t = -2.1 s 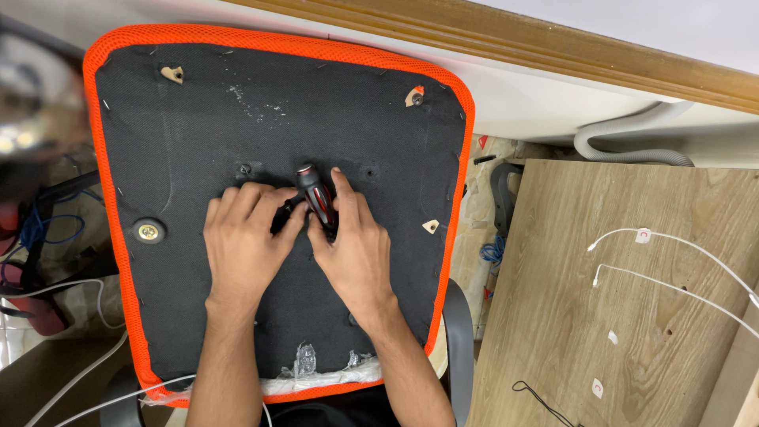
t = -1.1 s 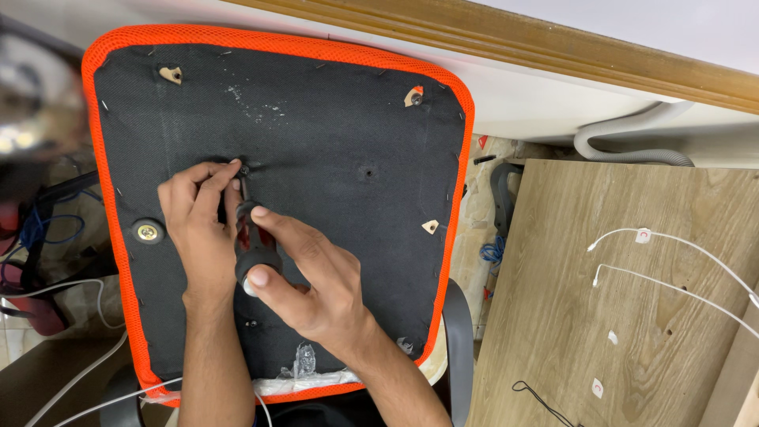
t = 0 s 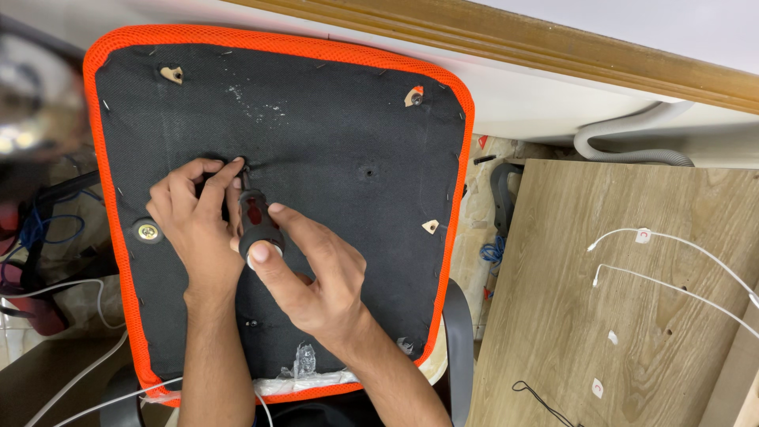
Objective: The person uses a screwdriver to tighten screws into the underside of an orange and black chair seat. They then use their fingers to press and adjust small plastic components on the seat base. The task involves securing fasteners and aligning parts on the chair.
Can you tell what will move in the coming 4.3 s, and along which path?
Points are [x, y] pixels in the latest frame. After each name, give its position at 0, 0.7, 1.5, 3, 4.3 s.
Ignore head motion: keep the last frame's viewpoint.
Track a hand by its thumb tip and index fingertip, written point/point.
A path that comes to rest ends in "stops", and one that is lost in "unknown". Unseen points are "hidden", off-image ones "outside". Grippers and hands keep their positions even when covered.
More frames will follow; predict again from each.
black and red screwdriver: [254, 213] [251, 219] [228, 217] [242, 222] [247, 214]
right hand: [241, 248]/[252, 239] [208, 269]/[234, 254] [209, 277]/[191, 270] [206, 290]/[217, 280] [228, 277]/[229, 271]

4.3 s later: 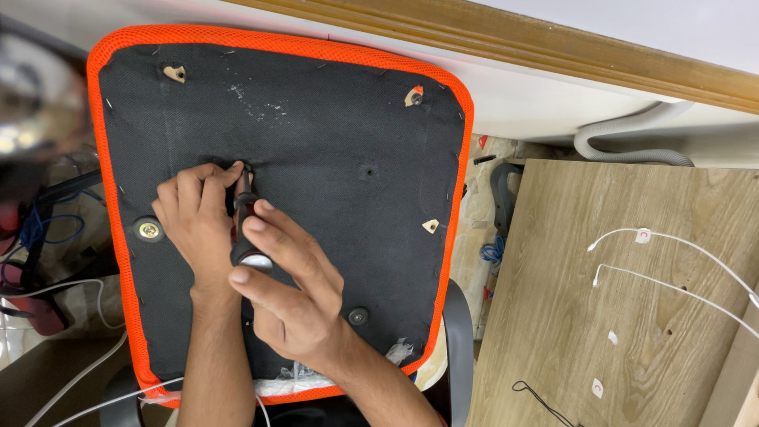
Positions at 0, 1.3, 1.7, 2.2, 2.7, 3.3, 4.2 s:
black and red screwdriver: [248, 213] [252, 223] [248, 223] [248, 223] [246, 221] [241, 224] [366, 208]
right hand: [229, 276]/[230, 270] [219, 295]/[242, 281] [209, 302]/[223, 286] [218, 290]/[240, 280] [212, 292]/[230, 282] [215, 288]/[226, 266] [395, 189]/[430, 170]

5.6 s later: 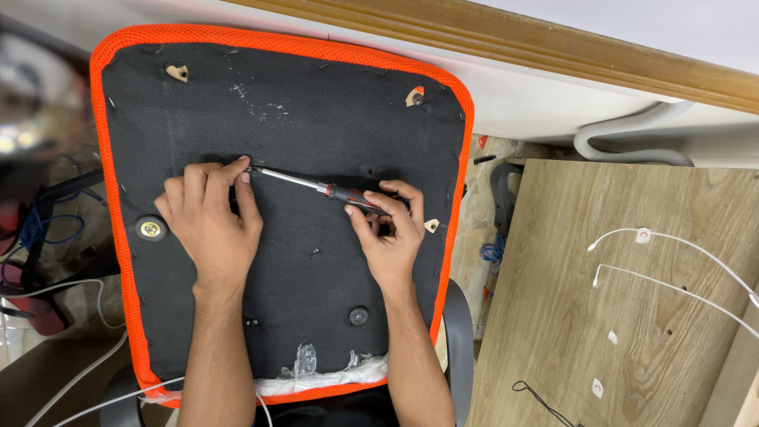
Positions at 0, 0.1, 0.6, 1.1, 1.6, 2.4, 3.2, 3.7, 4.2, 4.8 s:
black and red screwdriver: [334, 192] [334, 192] [355, 169] [330, 184] [340, 180] [343, 172] [339, 161] stops
left hand: [243, 174]/[242, 169] [243, 173]/[241, 170] [246, 172]/[245, 167] [249, 172]/[242, 170] [250, 171]/[241, 169] [249, 174]/[242, 169] [249, 175]/[244, 167] [255, 173]/[240, 174] [260, 173]/[238, 170] [253, 172]/[242, 168]
right hand: [348, 209]/[365, 197] [349, 208]/[368, 197] [351, 203]/[367, 199] [340, 210]/[347, 197] [341, 210]/[346, 199] [344, 204]/[351, 196] [340, 202]/[358, 184] [340, 202]/[360, 182] [339, 203]/[358, 182] [335, 206]/[346, 184]

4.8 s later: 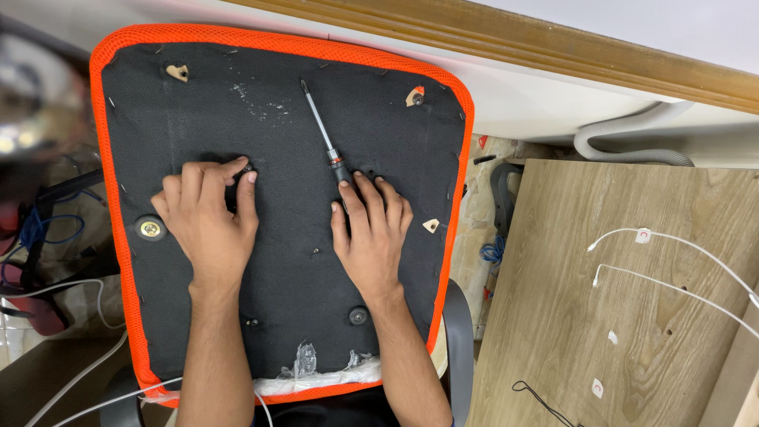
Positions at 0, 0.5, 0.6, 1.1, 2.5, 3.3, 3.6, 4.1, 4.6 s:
right hand: [335, 205]/[346, 183] [337, 204]/[350, 184] [337, 205]/[350, 184] [337, 205]/[350, 184] [338, 209]/[352, 188] [341, 216]/[357, 196] [341, 215]/[357, 194] unknown

